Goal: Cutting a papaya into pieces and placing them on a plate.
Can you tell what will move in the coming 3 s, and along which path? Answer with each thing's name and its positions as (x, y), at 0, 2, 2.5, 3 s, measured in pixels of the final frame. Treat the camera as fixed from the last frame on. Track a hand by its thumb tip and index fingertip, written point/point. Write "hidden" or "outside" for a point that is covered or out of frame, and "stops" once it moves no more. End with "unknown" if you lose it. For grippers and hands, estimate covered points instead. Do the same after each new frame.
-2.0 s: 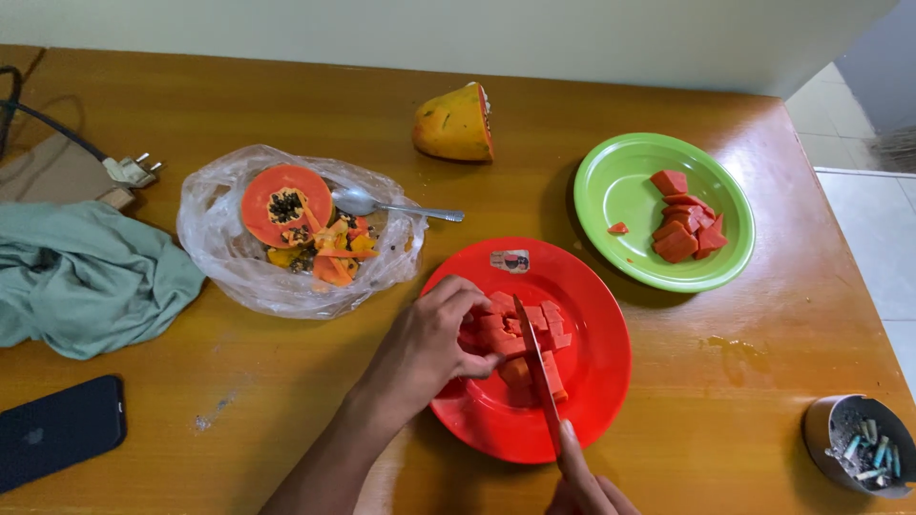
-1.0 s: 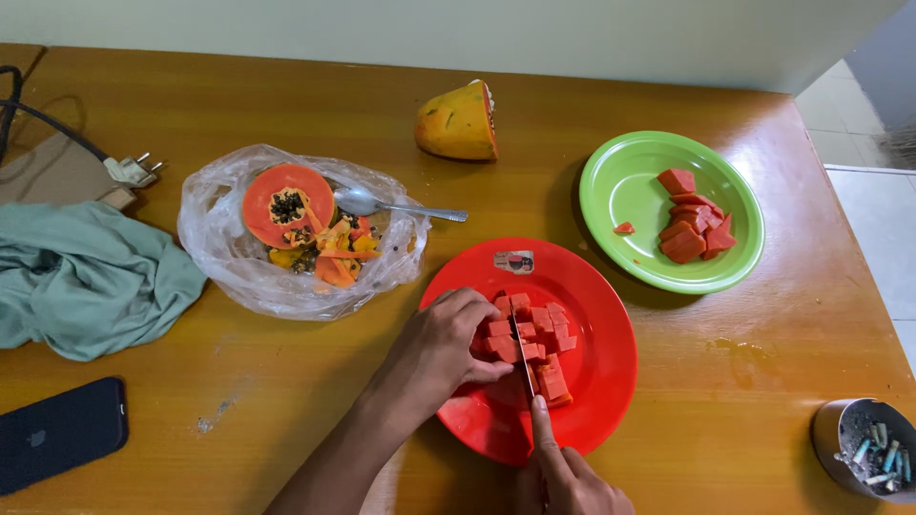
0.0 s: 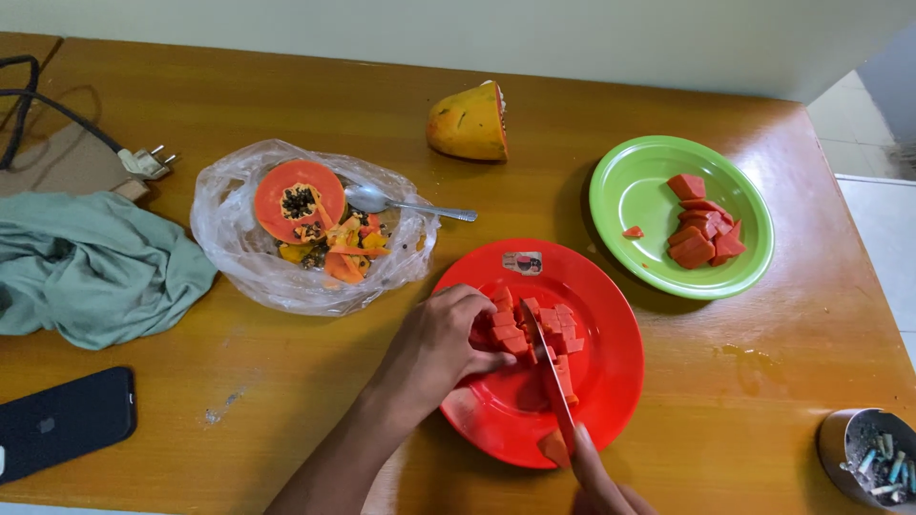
red-handled kitchen knife: (558, 398) hidden hidden (580, 407)
left hand: (508, 360)/(495, 314) (505, 350)/(492, 318) (491, 367)/(499, 307) (531, 357)/(556, 329)

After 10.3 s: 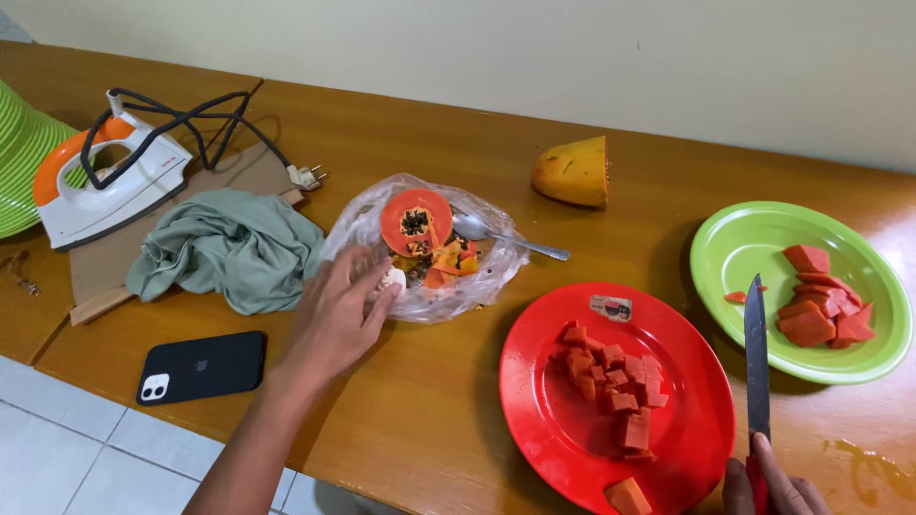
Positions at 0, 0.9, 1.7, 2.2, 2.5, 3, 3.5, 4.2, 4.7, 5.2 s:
red-handled kitchen knife: (759, 396) (758, 409) (770, 479) (891, 465) (892, 420) (860, 402) (828, 378) (859, 353) (862, 413) (802, 344)
red plate: (615, 401) (615, 401) (638, 322) (725, 250) (723, 246) (733, 251) (729, 266) (719, 265) (707, 251) (711, 259)
diced papaya pieces: (615, 381) (615, 381) (644, 308) (726, 245) (724, 239) (732, 245) (766, 278) (801, 293) stops
left hand: (393, 292)/(387, 263) (519, 415)/(495, 362) (563, 371)/(532, 324) (681, 274)/(647, 245) (690, 270)/(657, 240) (705, 285)/(666, 253) (713, 296)/(672, 262) (691, 290)/(643, 250) (684, 281)/(639, 242) (684, 291)/(645, 252)
right hand: (737, 465)/(765, 439) (739, 472)/(770, 445) outside outside outside (891, 451)/(908, 472) (851, 424)/(870, 441) (870, 409)/(888, 418) (874, 468)/(910, 484) (814, 399)/(847, 401)

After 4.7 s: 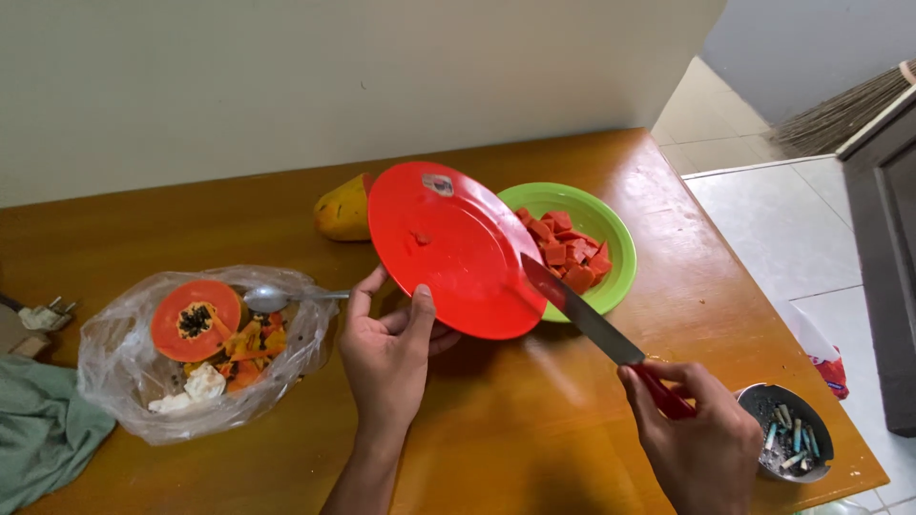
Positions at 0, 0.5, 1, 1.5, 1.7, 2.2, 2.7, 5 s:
red-handled kitchen knife: (604, 335) (524, 309) (625, 302) (567, 338) (501, 370) (305, 368) (324, 302) (551, 356)
red plate: (457, 250) (464, 256) (450, 268) (434, 319) (410, 368) (305, 432) (319, 458) (450, 408)
left hand: (427, 291)/(395, 265) (434, 298)/(402, 272) (398, 312)/(367, 284) (363, 369)/(340, 328) (293, 418)/(283, 377) (161, 498)/(188, 450) (175, 514)/(207, 460) (252, 323)/(180, 284)
right hand: (623, 374)/(645, 376) (546, 349)/(563, 342) (638, 345)/(656, 348) (593, 377)/(618, 370) (539, 390)/(557, 385) (343, 348)/(344, 351) (364, 299)/(366, 290) (580, 395)/(582, 378)

